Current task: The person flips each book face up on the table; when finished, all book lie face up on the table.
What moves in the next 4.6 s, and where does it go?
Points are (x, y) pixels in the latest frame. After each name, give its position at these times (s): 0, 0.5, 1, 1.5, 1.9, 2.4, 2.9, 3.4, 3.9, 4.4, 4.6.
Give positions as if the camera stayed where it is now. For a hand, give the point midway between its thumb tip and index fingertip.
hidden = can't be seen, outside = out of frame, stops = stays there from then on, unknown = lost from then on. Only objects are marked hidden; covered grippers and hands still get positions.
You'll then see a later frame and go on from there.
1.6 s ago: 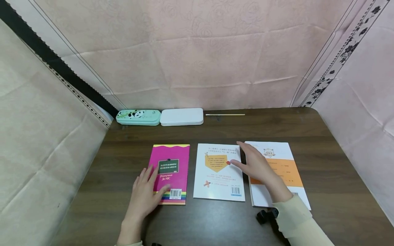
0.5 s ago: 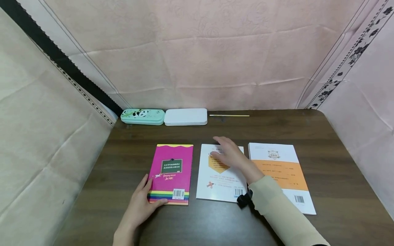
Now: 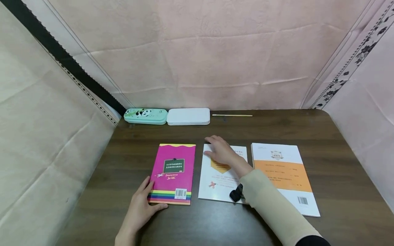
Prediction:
pink ABC book: (174, 173) (174, 173) (175, 173) (175, 172) (177, 166) (181, 159) (181, 156) (181, 156) (182, 163) (182, 170) (182, 170)
left hand: (160, 190) (161, 191) (162, 191) (160, 191) (158, 189) (159, 184) (160, 182) (160, 182) (161, 180) (158, 187) (152, 185)
right hand: (203, 145) (196, 147) (193, 148) (193, 146) (195, 144) (199, 134) (202, 130) (201, 130) (196, 134) (195, 145) (201, 146)

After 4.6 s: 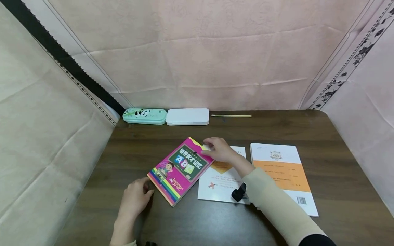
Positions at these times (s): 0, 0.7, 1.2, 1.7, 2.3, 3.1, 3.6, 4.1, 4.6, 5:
pink ABC book: (182, 170) (182, 170) (181, 171) (176, 171) (173, 169) stops
left hand: (151, 185) (160, 178) (161, 182) (160, 185) (159, 184) (172, 177) (189, 176) (203, 184) (209, 190) (209, 190)
right hand: (201, 147) (210, 161) (205, 159) (197, 152) (189, 147) (216, 143) (233, 145) (241, 146) (241, 150) (240, 152)

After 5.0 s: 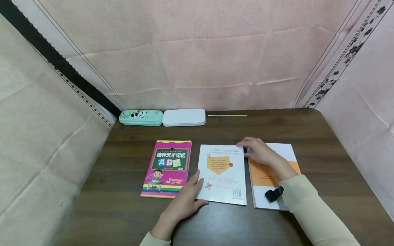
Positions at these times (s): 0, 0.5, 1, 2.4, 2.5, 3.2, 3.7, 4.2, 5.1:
white cartoon cat book: (222, 173) (222, 173) (222, 161) (216, 154) (217, 155) (218, 161) (215, 166) stops
left hand: (206, 190) (204, 187) (201, 182) (199, 180) (199, 180) (198, 178) (191, 174) (186, 168) (188, 168)
right hand: (237, 151) (240, 150) (240, 136) (235, 124) (235, 124) (231, 130) (224, 142) (231, 152) (240, 170)

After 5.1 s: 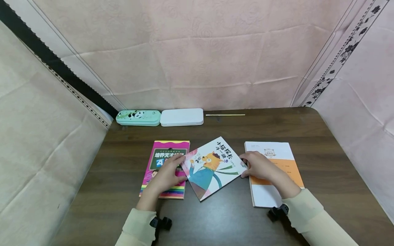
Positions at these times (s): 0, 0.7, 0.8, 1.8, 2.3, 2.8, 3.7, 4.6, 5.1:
left hand: (186, 167) (189, 173) (190, 173) (199, 183) (200, 181) (213, 180) (242, 189) (257, 195) (257, 196)
right hand: (239, 169) (238, 155) (238, 155) (235, 144) (235, 142) (247, 139) (269, 141) (282, 145) (283, 146)

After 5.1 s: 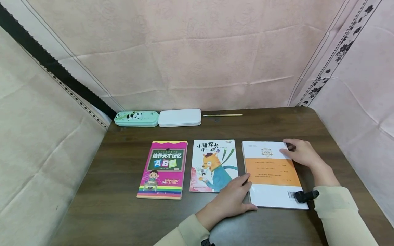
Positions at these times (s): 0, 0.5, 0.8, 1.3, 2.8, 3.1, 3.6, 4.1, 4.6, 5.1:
orange and white illustrated book: (273, 174) (274, 174) (275, 173) (276, 173) (268, 151) (264, 155) (257, 164) (256, 167) (258, 168) (265, 166)
left hand: (254, 195) (254, 196) (254, 196) (254, 197) (247, 180) (248, 179) (231, 163) (230, 160) (234, 161) (243, 168)
right hand: (280, 145) (282, 143) (289, 143) (292, 145) (288, 120) (276, 121) (258, 132) (270, 146) (284, 154) (282, 144)

